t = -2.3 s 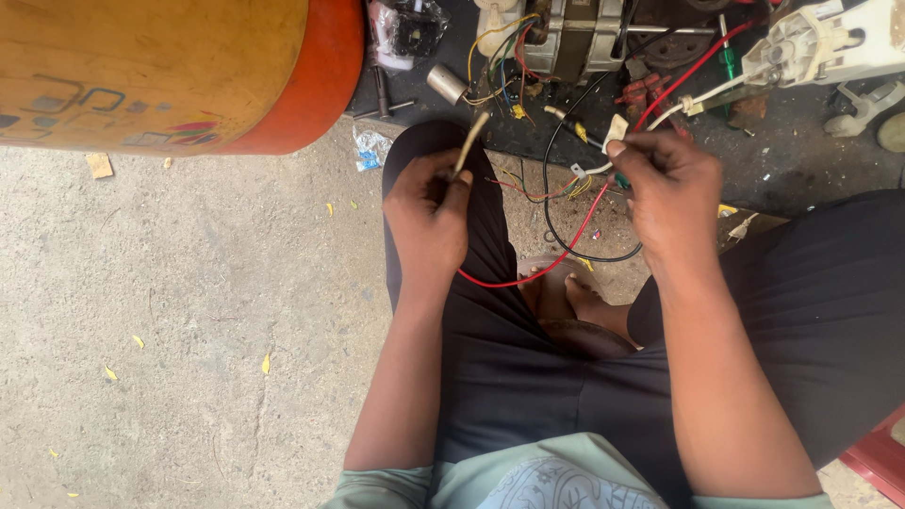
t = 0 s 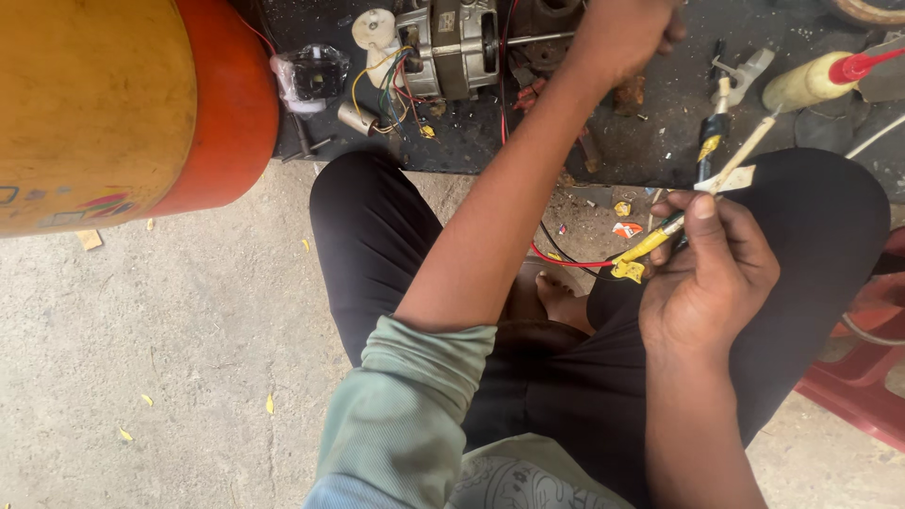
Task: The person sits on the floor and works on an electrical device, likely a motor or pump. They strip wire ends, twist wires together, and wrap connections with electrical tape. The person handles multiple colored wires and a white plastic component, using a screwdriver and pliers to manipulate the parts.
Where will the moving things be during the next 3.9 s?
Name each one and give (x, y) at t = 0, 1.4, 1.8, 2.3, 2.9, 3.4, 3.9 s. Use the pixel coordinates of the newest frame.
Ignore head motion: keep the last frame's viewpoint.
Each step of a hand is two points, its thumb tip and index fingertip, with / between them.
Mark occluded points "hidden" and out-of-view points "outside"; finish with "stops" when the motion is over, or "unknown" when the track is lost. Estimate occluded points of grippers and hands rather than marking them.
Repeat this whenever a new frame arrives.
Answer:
cream test probe with yellow tape and red lead: (693, 201) (549, 211) (462, 198) (370, 234) (424, 249) (302, 246) (216, 257)
black and green taped test probe with white tag: (706, 163) (547, 175) (549, 187) (482, 232) (435, 221) (338, 206) (223, 231)
left hand: outside (536, 273)/(537, 252) (466, 243)/(468, 225) (402, 273)/(424, 269) (449, 289)/(467, 269) (318, 259)/(341, 239) (201, 278)/(260, 270)
right hand: (706, 204)/(687, 208) (541, 235)/(542, 219) (524, 233)/(528, 199) (460, 267)/(495, 197) (442, 270)/(457, 185) (425, 265)/(481, 174) (402, 253)/(404, 234)

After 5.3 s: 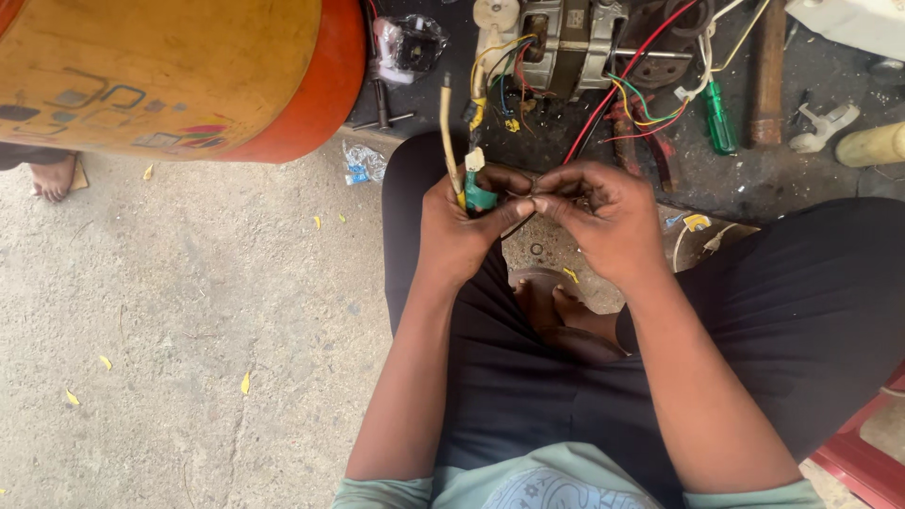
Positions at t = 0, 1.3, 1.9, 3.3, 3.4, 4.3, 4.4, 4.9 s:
cream test probe with yellow tape and red lead: (450, 148) (444, 126) (438, 125) (447, 111) (446, 112) stops
black and green taped test probe with white tag: (474, 153) (469, 126) (466, 125) (472, 110) stops
left hand: (528, 205)/(519, 188) (519, 167)/(505, 161) (518, 154)/(504, 154) (530, 139)/(510, 140) (528, 139)/(508, 142) stops
right hand: (539, 202)/(542, 185) (534, 170)/(540, 156) (538, 136)/(552, 116) (548, 136)/(550, 125) (550, 138)/(552, 130) (545, 136)/(547, 128) (548, 136)/(542, 141) (542, 145)/(547, 121)

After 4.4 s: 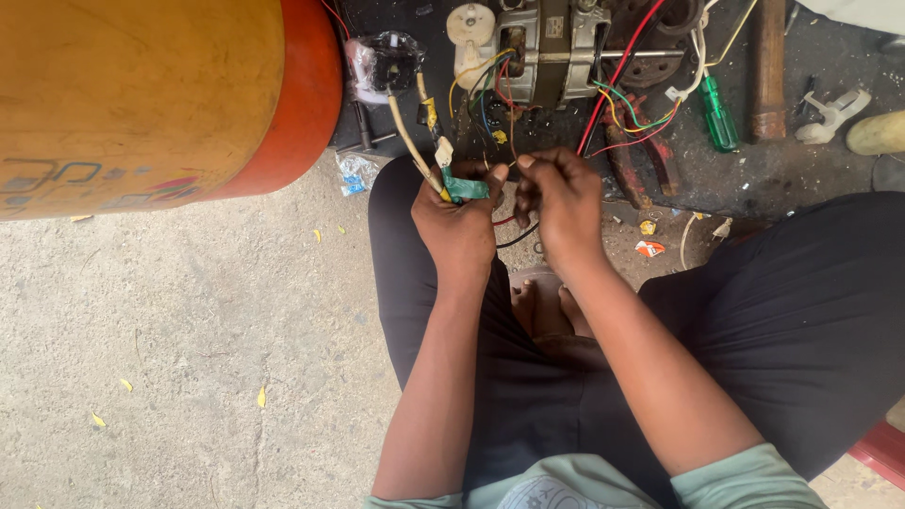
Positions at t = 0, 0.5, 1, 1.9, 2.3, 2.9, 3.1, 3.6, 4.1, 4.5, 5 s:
cream test probe with yellow tape and red lead: (413, 150) (411, 149) (410, 151) (434, 148) (432, 149) (440, 131) stops
black and green taped test probe with white tag: (440, 146) (439, 147) (438, 148) (462, 148) (464, 146) (463, 128) (469, 125) stops
left hand: (502, 169)/(482, 169) (502, 169)/(482, 169) (500, 171)/(483, 167) (517, 176)/(503, 166) (508, 168)/(491, 172) (505, 164)/(478, 146) (506, 165)/(484, 147) stops
right hand: (530, 162)/(525, 168) (523, 176)/(525, 152) (523, 166)/(528, 158) (530, 126)/(533, 105) (533, 162)/(533, 146) (521, 167)/(524, 159) (521, 165)/(532, 163) (538, 162)/(537, 157) (524, 164)/(533, 161) (536, 158)/(534, 163) (517, 145)/(524, 149)

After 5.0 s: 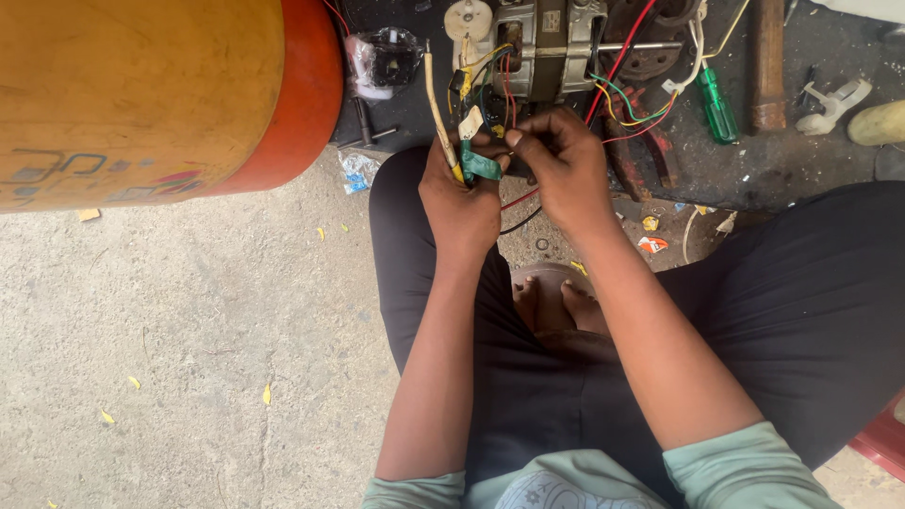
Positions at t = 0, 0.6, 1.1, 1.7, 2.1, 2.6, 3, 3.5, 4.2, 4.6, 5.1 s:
cream test probe with yellow tape and red lead: (438, 120) (411, 131) (382, 151) (371, 154) (371, 153) (437, 126) (460, 124) (458, 116) (450, 117) (440, 119) (438, 120)
black and green taped test probe with white tag: (467, 122) (440, 125) (407, 139) (393, 144) (395, 145) (463, 129) (486, 131) (480, 121) (473, 116) (463, 117) (463, 117)
left hand: (498, 158)/(483, 137) (490, 157)/(459, 144) (466, 158)/(430, 152) (453, 159)/(419, 157) (453, 158)/(420, 158) (505, 160)/(480, 140) (501, 167)/(486, 147) (506, 157)/(489, 144) (505, 157)/(486, 126) (502, 154)/(478, 122) (502, 153)/(477, 126)
right hand: (512, 135)/(519, 139) (543, 125)/(547, 120) (541, 147)/(551, 156) (459, 131)/(452, 109) (451, 117)/(453, 99) (521, 155)/(525, 116) (534, 165)/(517, 139) (540, 163)/(522, 142) (530, 154)/(529, 167) (524, 160)/(524, 147) (534, 154)/(535, 146)

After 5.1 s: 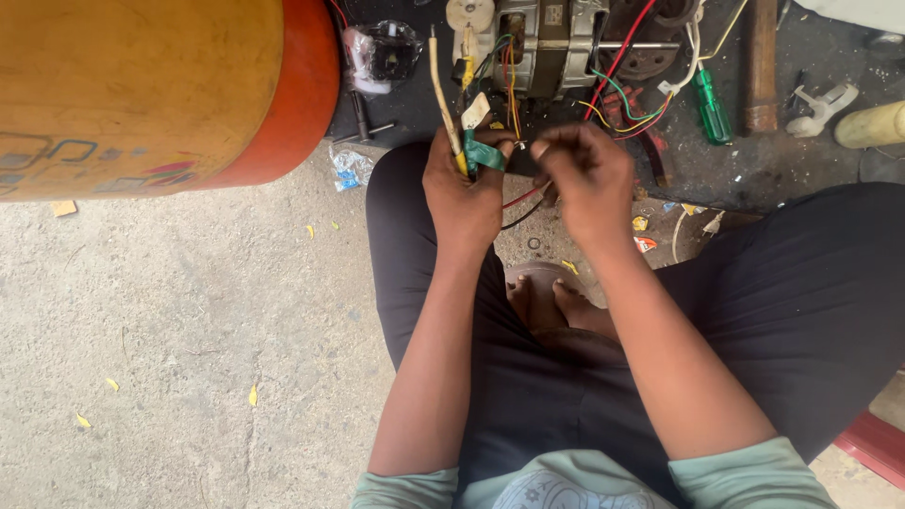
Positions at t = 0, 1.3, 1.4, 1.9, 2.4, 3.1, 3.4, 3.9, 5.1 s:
cream test probe with yellow tape and red lead: (445, 113) (406, 144) (415, 159) (479, 237) (424, 220) (501, 191) (512, 192) (514, 191) (484, 182)
black and green taped test probe with white tag: (471, 110) (441, 133) (467, 148) (564, 184) (633, 183) (579, 191) (574, 192) stops
left hand: (509, 147)/(485, 120) (469, 175)/(442, 152) (484, 196)/(461, 170) (548, 248)/(541, 229) (446, 241)/(456, 195) (502, 244)/(495, 202) (512, 242)/(503, 211) (512, 241)/(506, 211) (491, 227)/(482, 195)
right hand: (541, 149)/(541, 141) (589, 154)/(598, 134) (572, 193)/(580, 176) (547, 224)/(538, 207) (643, 207)/(639, 195) (597, 209)/(592, 200) (591, 209)/(586, 200) stops

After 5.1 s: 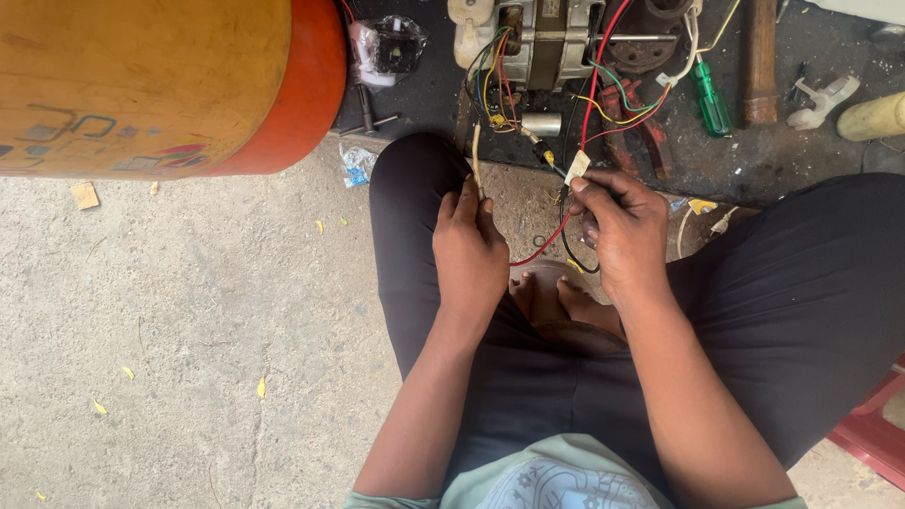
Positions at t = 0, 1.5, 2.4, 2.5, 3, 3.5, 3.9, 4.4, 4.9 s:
cream test probe with yellow tape and red lead: (477, 164) (468, 145) (453, 186) (462, 196) (411, 193) (374, 181) (391, 145) (433, 85) (444, 80)
black and green taped test probe with white tag: (561, 170) (568, 168) (585, 158) (566, 166) (423, 184) (397, 178) (418, 153) (458, 99) (466, 92)
silver cylindrical capacitor: (542, 124) (542, 124) (542, 124) (542, 124) (542, 124) (527, 127) (539, 214) (534, 237) (525, 227)
left hand: (483, 207)/(475, 177) (467, 179)/(462, 149) (463, 199)/(474, 188) (476, 213)/(489, 205) (424, 213)/(443, 209) (449, 193)/(422, 199) (478, 169)/(448, 183) (508, 123)/(501, 119) (514, 131)/(499, 127)
right hand: (576, 187)/(574, 179) (581, 181)/(578, 175) (592, 185)/(607, 174) (568, 203)/(587, 188) (641, 206)/(605, 160) (523, 160)/(541, 90) (523, 226)/(538, 192) (528, 244)/(526, 226) (513, 215)/(520, 236)

